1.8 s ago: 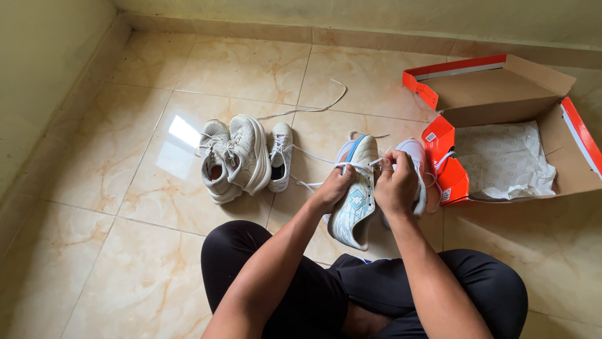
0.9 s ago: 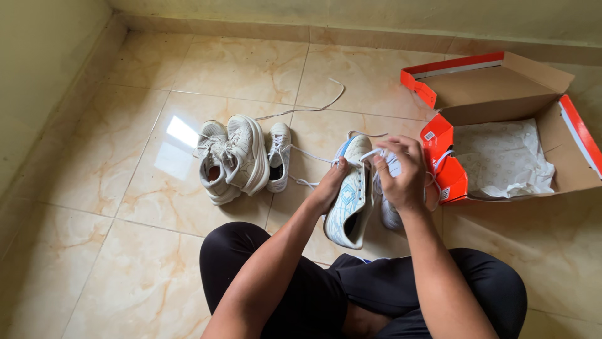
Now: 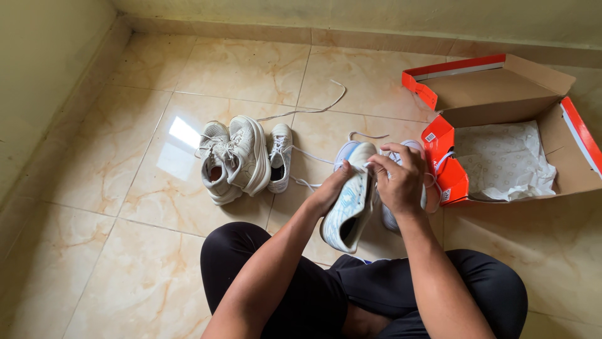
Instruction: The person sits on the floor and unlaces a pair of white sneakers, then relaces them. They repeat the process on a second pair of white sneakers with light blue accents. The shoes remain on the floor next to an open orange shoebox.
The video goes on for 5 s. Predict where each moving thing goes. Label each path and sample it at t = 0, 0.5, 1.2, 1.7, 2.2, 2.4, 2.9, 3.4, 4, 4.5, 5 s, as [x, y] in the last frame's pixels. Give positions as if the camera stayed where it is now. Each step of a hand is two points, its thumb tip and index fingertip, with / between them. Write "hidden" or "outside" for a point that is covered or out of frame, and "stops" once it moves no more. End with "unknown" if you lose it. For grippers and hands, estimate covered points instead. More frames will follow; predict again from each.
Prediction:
white sneaker with light blue accents: [350, 200] [351, 198] [351, 204] [352, 202] [353, 209] [349, 204] [346, 193] [339, 184] [347, 191] [349, 195] [342, 189]
white shoelace: [373, 165] [391, 153] [409, 149] [380, 162] [424, 156] [456, 158] [369, 165] [416, 136] [383, 158] [434, 159] [407, 148]
left hand: [343, 161]/[370, 174] [344, 159]/[370, 175] [351, 167]/[371, 181] [347, 161]/[372, 181] [354, 170]/[374, 189] [345, 162]/[373, 186] [332, 156]/[366, 169] [322, 150]/[356, 160] [352, 174]/[361, 170] [356, 181]/[361, 163] [330, 156]/[359, 162]
right hand: [371, 163]/[372, 160] [397, 151]/[402, 141] [428, 142]/[435, 135] [386, 158]/[385, 155] [454, 145]/[453, 145] [481, 146]/[483, 138] [374, 163]/[374, 163] [449, 143]/[464, 137] [398, 151]/[397, 153] [496, 151]/[482, 153] [417, 147]/[441, 130]

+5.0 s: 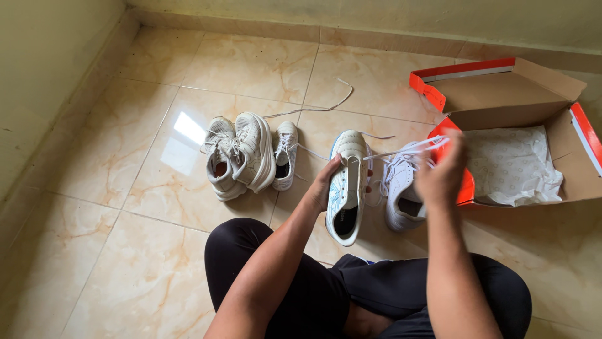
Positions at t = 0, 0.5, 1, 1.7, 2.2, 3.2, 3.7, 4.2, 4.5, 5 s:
white sneaker with light blue accents: [347, 188] [349, 191] [349, 187] [357, 188] [360, 191] [339, 170] [363, 151] [378, 159] [380, 160] [383, 155]
white sneaker with light blue accents: [285, 155] [285, 155] [285, 155] [285, 155] [285, 155] [285, 155] [284, 153] [305, 158] [307, 162] [339, 129]
white shoelace: [414, 150] [382, 161] [414, 131] [369, 163] [376, 153] hidden hidden hidden hidden hidden
white shoelace: [285, 144] [285, 144] [285, 144] [285, 144] [285, 144] [285, 144] [285, 144] [314, 154] [313, 157] [340, 132]
left hand: [336, 155]/[365, 162] [342, 156]/[369, 169] [330, 151]/[363, 160] [345, 158]/[357, 151] [338, 157]/[371, 167] [320, 153]/[330, 150] [312, 168]/[298, 155] [319, 186]/[323, 174] [317, 182]/[322, 170] [343, 161]/[347, 148]
right hand: [424, 149]/[448, 133] [394, 153]/[394, 157] [426, 146]/[417, 149] [365, 165]/[373, 169] [389, 154]/[384, 166] [340, 191]/[357, 154] [362, 177]/[372, 162] [369, 178]/[380, 163] [370, 180]/[387, 163] [351, 177]/[366, 147]

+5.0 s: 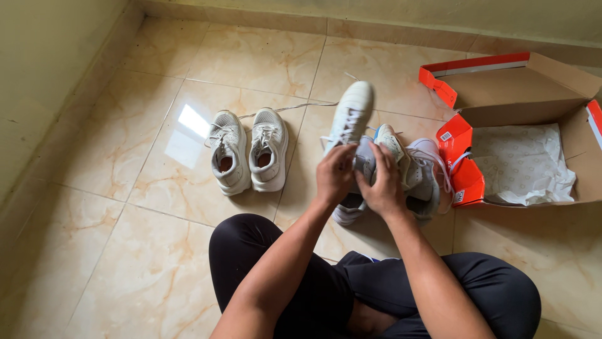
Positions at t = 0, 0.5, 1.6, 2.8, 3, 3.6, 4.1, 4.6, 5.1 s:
white sneaker with light blue accents: [348, 124] [365, 130] [355, 143] [367, 139] [364, 138] [355, 135] [347, 126] [349, 142] [357, 146]
white shoelace: [349, 127] [375, 132] [361, 142] [373, 151] [370, 151] [365, 145] [356, 140] [359, 150] [364, 152]
left hand: [351, 156]/[354, 144] [370, 168]/[374, 147] [359, 159]/[339, 129] [357, 172]/[356, 136] [363, 171]/[356, 137] [354, 166]/[344, 132] [350, 159]/[331, 128] [348, 159]/[333, 131] [353, 168]/[342, 137]
right hand: [358, 173]/[374, 142] [369, 168]/[390, 141] [366, 171]/[372, 151] [362, 174]/[371, 172] [360, 175]/[367, 174] [368, 165]/[371, 159] [356, 175]/[369, 154] [367, 167]/[370, 163] [366, 169]/[366, 164]

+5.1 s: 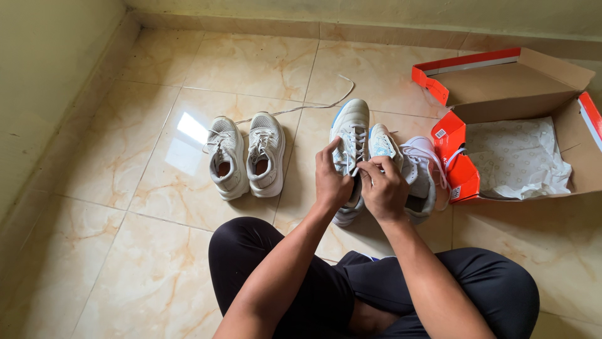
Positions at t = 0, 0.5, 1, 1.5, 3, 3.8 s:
white sneaker with light blue accents: [350, 146] [338, 142] [342, 144] [343, 143] [362, 150] [361, 148]
white shoelace: [356, 151] [348, 164] [354, 173] [353, 170] [370, 148] [370, 151]
left hand: [348, 168]/[336, 137] [343, 161]/[325, 135] [348, 162]/[328, 137] [348, 161]/[327, 137] [356, 171]/[349, 140] [352, 167]/[347, 140]
right hand: [360, 168]/[360, 163] [358, 182]/[361, 183] [345, 182]/[354, 153] [353, 173]/[363, 181] [365, 171]/[366, 157] [364, 164]/[367, 162]

